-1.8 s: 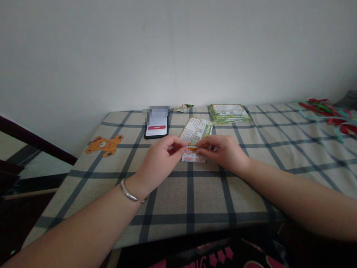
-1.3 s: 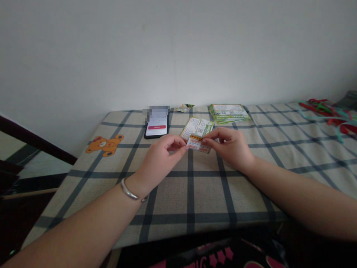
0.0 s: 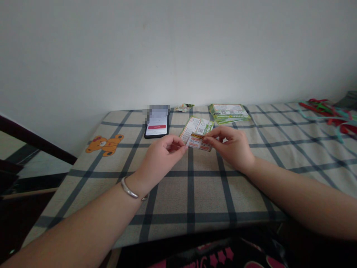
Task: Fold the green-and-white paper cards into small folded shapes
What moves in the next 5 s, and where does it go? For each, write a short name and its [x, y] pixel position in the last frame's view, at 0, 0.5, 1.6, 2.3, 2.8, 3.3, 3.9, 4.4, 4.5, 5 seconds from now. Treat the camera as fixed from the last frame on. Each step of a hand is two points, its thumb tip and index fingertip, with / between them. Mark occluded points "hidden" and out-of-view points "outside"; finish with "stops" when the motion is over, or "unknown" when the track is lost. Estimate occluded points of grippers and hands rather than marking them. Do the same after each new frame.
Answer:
folded printed paper card: [199, 142] [198, 145] [200, 145] [197, 146] [195, 150] [193, 147] stops
left hand: [187, 147]/[185, 148] [185, 147]/[185, 148] [188, 147]/[185, 147] [189, 149]/[190, 151] [188, 145]/[190, 146] [185, 143]/[186, 138] [185, 143]/[186, 139] [185, 143]/[185, 138] [185, 144]/[185, 139] [186, 144]/[187, 144]
right hand: [205, 138]/[205, 141] [205, 140]/[205, 142] [205, 140]/[205, 142] [203, 143]/[202, 143] [199, 147]/[199, 145] [200, 144]/[200, 138] [200, 144]/[201, 139] [199, 147]/[197, 138] stops

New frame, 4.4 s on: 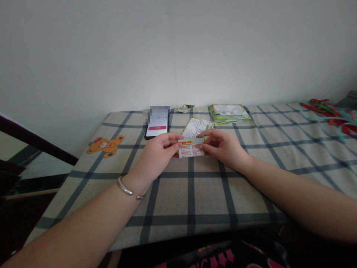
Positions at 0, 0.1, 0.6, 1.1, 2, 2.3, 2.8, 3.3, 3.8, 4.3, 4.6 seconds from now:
folded printed paper card: [191, 148] [191, 147] [191, 147] [191, 145] [190, 152] [190, 152] [190, 153] [190, 152] [186, 153] stops
left hand: [184, 143]/[184, 139] [184, 144]/[184, 140] [185, 145]/[186, 145] [184, 143]/[182, 140] [181, 149]/[183, 146] [181, 149]/[183, 148] [180, 149]/[180, 148] [182, 152]/[181, 155] stops
right hand: [198, 148]/[197, 139] [198, 147]/[196, 138] [199, 146]/[197, 137] [199, 144]/[195, 134] [198, 149]/[198, 145] [198, 149]/[197, 145] [197, 149]/[198, 145] [198, 146]/[198, 144] [196, 159]/[189, 160] stops

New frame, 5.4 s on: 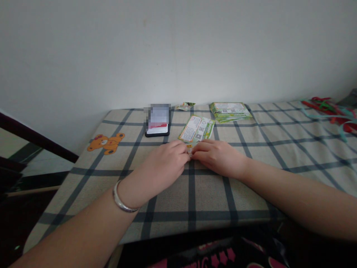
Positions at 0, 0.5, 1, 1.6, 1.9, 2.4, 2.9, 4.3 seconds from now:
folded printed paper card: [190, 150] [190, 150] [189, 150] [191, 151] [192, 151] [190, 152] [191, 149] [194, 144]
left hand: [184, 161]/[186, 162] [182, 162]/[186, 162] [180, 159]/[185, 162] [175, 161]/[180, 166] [174, 161]/[181, 165] [176, 156]/[181, 162] [181, 156]/[186, 142] [190, 155]/[193, 141]
right hand: [197, 159]/[195, 161] [197, 159]/[191, 160] [200, 158]/[199, 160] [206, 157]/[206, 160] [209, 158]/[205, 162] [208, 158]/[204, 161] [206, 155]/[196, 139] [209, 143]/[203, 145]

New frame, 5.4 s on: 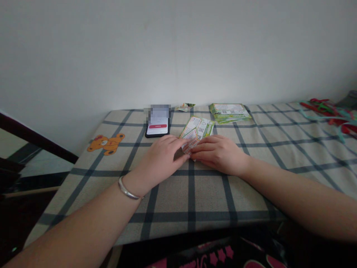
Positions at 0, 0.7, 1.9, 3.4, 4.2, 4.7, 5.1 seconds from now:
left hand: [189, 155]/[190, 143] [184, 153]/[189, 146] [190, 163]/[195, 162] [191, 164]/[198, 160] [189, 163]/[197, 158] [191, 163]/[198, 156] [192, 161]/[197, 155]
right hand: [198, 160]/[191, 159] [206, 158]/[198, 162] [200, 150]/[197, 152] [202, 151]/[200, 151] [201, 149]/[198, 149] stops

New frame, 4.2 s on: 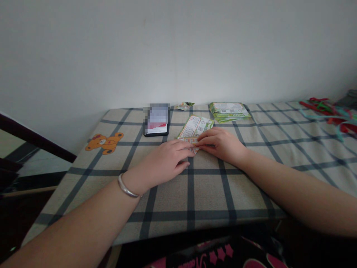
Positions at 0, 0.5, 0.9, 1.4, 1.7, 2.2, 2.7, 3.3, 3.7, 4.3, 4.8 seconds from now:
right hand: [200, 147]/[196, 147] [199, 147]/[195, 147] [200, 147]/[195, 146] [201, 153]/[196, 153] [201, 154]/[197, 154] [203, 155]/[196, 153] [203, 152]/[201, 152] [207, 147]/[210, 149] [209, 144]/[210, 147] [210, 142]/[208, 144] [209, 142]/[205, 142]

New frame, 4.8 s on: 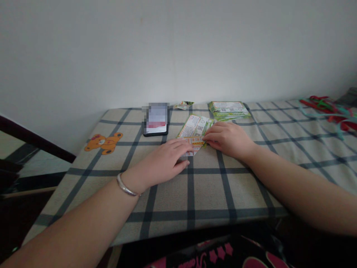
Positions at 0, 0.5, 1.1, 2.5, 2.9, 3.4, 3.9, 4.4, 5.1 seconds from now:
left hand: [188, 161]/[195, 153] [188, 159]/[194, 155] [187, 157]/[184, 155] [183, 150]/[188, 149] [182, 153]/[185, 150] [182, 144]/[181, 143] [181, 145]/[182, 131] [185, 153]/[191, 150] [186, 160]/[193, 151]
right hand: [208, 141]/[204, 141] [207, 141]/[209, 143] [200, 151]/[199, 150] [208, 144]/[201, 143] [207, 143]/[203, 144] [207, 140]/[205, 140] [204, 142]/[204, 137] [204, 141]/[198, 129] [212, 144]/[203, 144]

